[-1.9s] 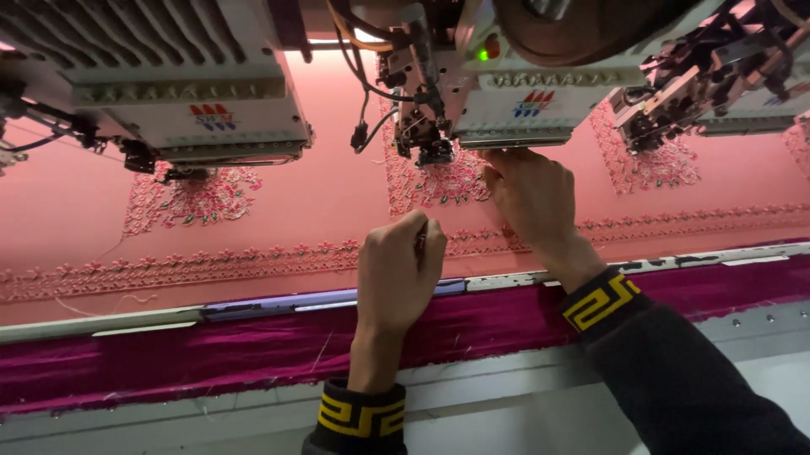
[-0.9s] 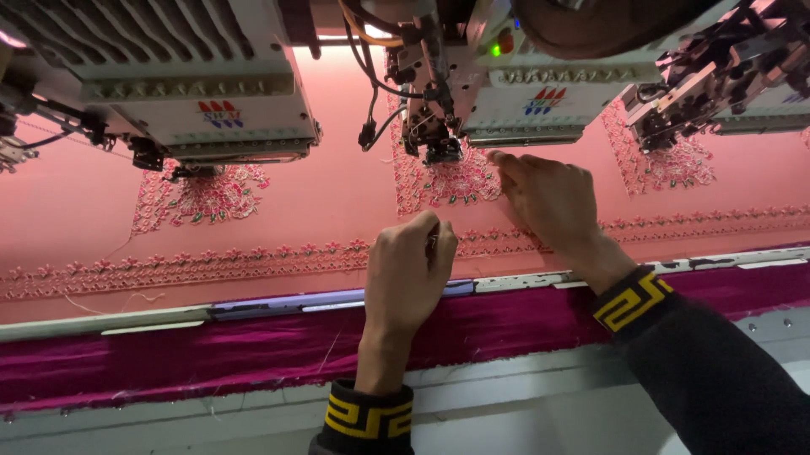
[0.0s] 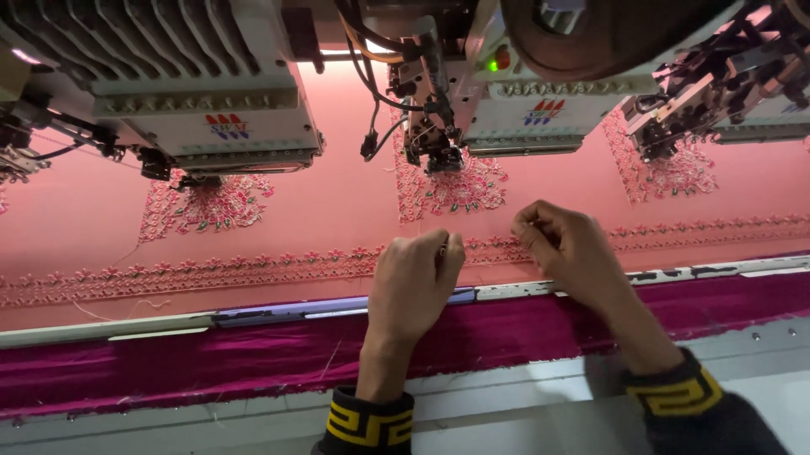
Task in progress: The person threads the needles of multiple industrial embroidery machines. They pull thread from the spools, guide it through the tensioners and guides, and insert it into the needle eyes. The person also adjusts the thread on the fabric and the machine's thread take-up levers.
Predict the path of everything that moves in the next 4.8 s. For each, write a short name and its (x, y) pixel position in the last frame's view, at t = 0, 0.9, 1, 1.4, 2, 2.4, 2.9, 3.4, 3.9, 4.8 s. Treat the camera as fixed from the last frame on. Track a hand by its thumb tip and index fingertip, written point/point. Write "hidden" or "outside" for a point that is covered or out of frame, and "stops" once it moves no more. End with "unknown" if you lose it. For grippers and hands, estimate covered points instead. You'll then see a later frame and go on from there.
small tangle of loose thread: (442, 252) (416, 238) (416, 239) (434, 249) (366, 236) (336, 245) (318, 249) (315, 245) (278, 252) (385, 224)
left hand: (464, 244)/(443, 272) (437, 221)/(421, 268) (438, 220)/(422, 268) (469, 250)/(467, 238) (387, 218)/(400, 250) (355, 215)/(373, 252) (336, 219)/(354, 254) (338, 215)/(353, 252) (292, 212)/(303, 252) (388, 223)/(396, 209)
right hand: (520, 228)/(516, 235) (469, 264)/(478, 265) (465, 259)/(473, 263) (464, 249)/(464, 261) (449, 258)/(447, 255) (422, 281)/(427, 257) (407, 250)/(412, 254) (387, 283)/(376, 269) (387, 272)/(385, 271) (394, 213)/(391, 208)

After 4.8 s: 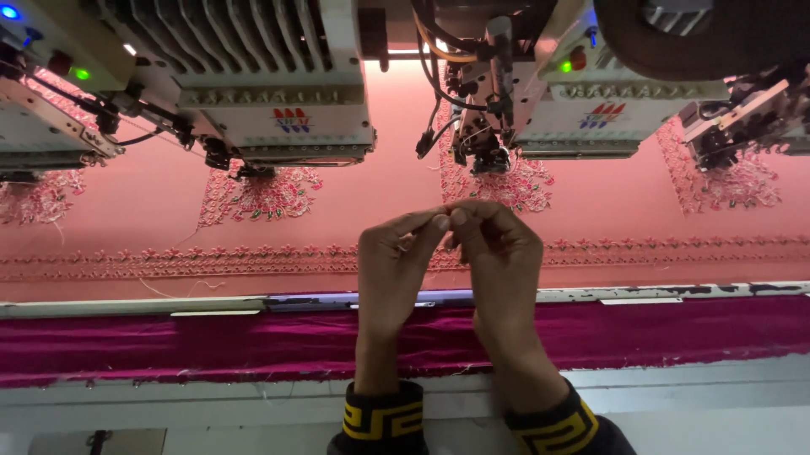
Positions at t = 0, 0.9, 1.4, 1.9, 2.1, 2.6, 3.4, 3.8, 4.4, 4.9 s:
small tangle of loose thread: (445, 220) (411, 224) (379, 231) (397, 242) (433, 214) (464, 208) (515, 217) (512, 208) (539, 224) (538, 249)
left hand: (450, 219)/(457, 205) (421, 216)/(430, 217) (393, 215)/(402, 259) (418, 209)/(427, 249) (442, 213)/(445, 239) (474, 206)/(478, 230) (512, 225)/(543, 221) (521, 209)/(555, 198) (518, 199)/(550, 203) (568, 261)/(571, 229)
right hand: (454, 210)/(451, 204) (450, 238)/(437, 202) (423, 258)/(410, 234) (429, 251)/(416, 235) (459, 242)/(450, 216) (460, 247)/(447, 229) (502, 257)/(499, 238) (498, 243)/(492, 222) (544, 224)/(537, 232) (539, 246)/(538, 255)

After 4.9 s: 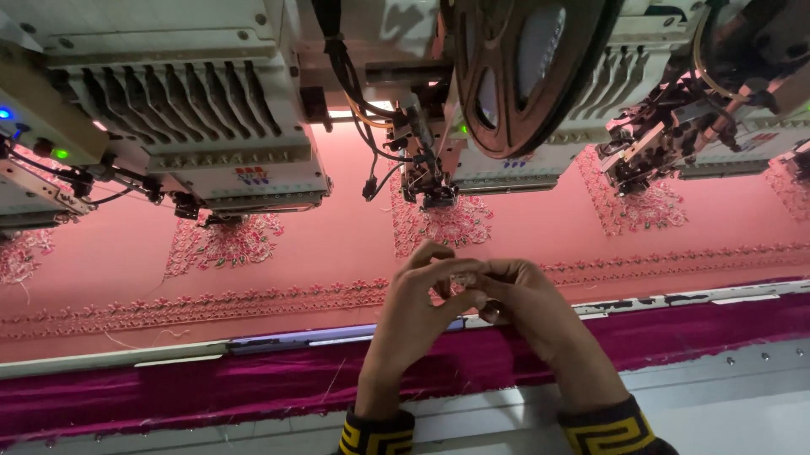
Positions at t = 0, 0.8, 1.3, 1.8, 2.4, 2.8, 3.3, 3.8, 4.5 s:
small tangle of loose thread: (463, 281) (463, 284) (489, 293) (470, 274) (424, 243) (410, 236) (412, 238) (433, 235) (457, 239)
left hand: (484, 291)/(485, 263) (458, 270)/(468, 267) (489, 306)/(501, 307) (469, 269)/(474, 272) (426, 242)/(446, 241) (411, 237)/(404, 278) (414, 238)/(403, 279) (427, 235)/(431, 264) (445, 237)/(468, 245)
right hand: (466, 278)/(468, 285) (472, 294)/(469, 296) (484, 273)/(483, 274) (475, 275)/(478, 289) (485, 206)/(483, 170) (471, 185)/(471, 181) (468, 189)/(470, 186) (478, 182)/(470, 165) (478, 189)/(473, 157)

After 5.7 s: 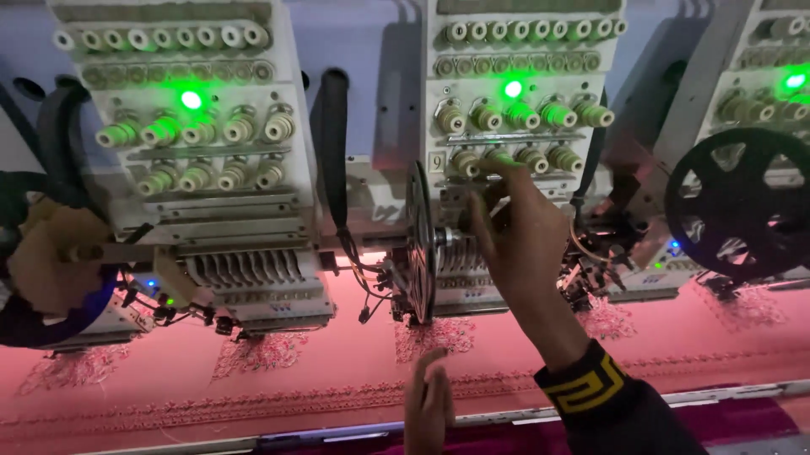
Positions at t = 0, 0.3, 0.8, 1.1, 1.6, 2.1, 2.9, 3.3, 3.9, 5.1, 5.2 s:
left hand: (437, 366)/(451, 356) (433, 341)/(442, 335) (437, 325)/(436, 300) (442, 323)/(440, 297) (438, 350)/(436, 322) (441, 384)/(448, 358) outside outside unknown
right hand: (470, 190)/(483, 169) (468, 179)/(478, 161) (471, 179)/(476, 165) (473, 178)/(477, 167) (469, 181)/(478, 166) (476, 206)/(487, 170) outside/(597, 432) outside unknown

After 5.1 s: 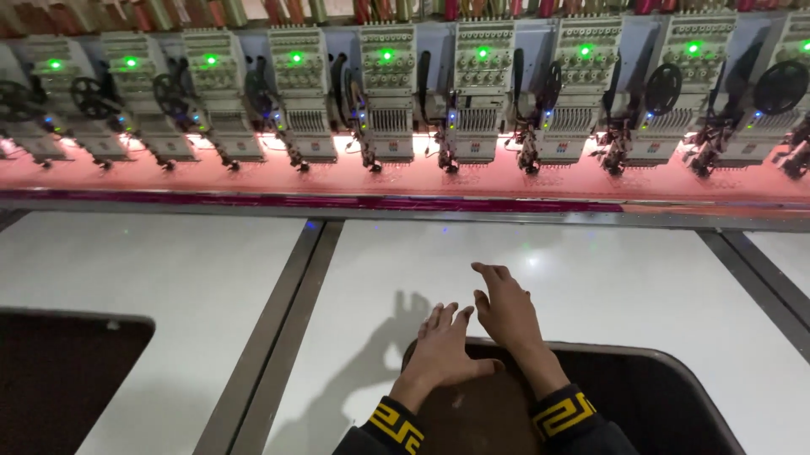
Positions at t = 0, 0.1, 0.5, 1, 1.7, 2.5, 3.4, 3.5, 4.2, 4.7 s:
left hand: (500, 365)/(469, 308) (506, 384)/(470, 321) outside/(452, 399) outside outside outside/(45, 432) (274, 240)/(277, 214) (288, 225)/(293, 200) (409, 172)/(415, 159) (436, 161)/(440, 161)
right hand: (480, 291)/(475, 265) (484, 310)/(480, 281) (492, 413)/(499, 367) outside/(458, 445) outside outside/(205, 423) (307, 239)/(339, 217) (319, 222)/(349, 202) (434, 159)/(436, 161) (445, 154)/(446, 158)

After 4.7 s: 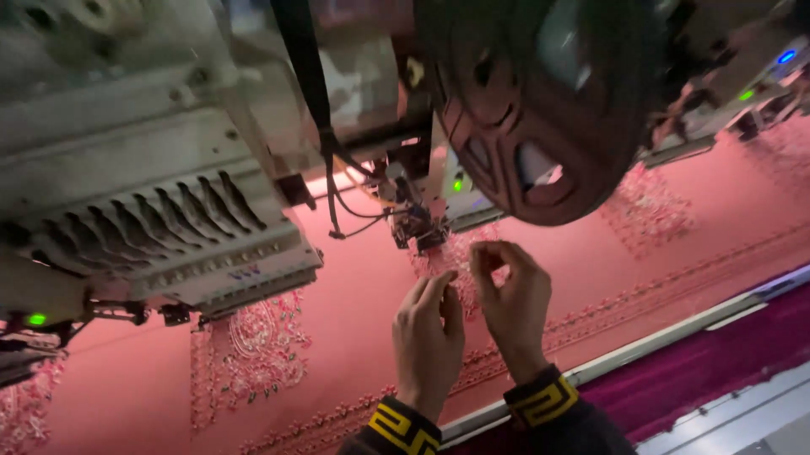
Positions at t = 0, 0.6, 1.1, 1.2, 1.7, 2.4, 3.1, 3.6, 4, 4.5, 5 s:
left hand: (450, 288)/(457, 272) (442, 299)/(448, 268) (448, 269)/(447, 233) (448, 268)/(447, 224) (486, 250)/(482, 197) (510, 240)/(479, 191) (515, 232)/(493, 186) (519, 240)/(491, 198) (519, 240)/(491, 201) (519, 246)/(493, 202) (519, 261)/(494, 200)
right hand: (473, 250)/(474, 255) (455, 239)/(450, 217) (457, 250)/(447, 216) (467, 250)/(457, 212) (531, 219)/(539, 245) outside outside outside outside outside outside

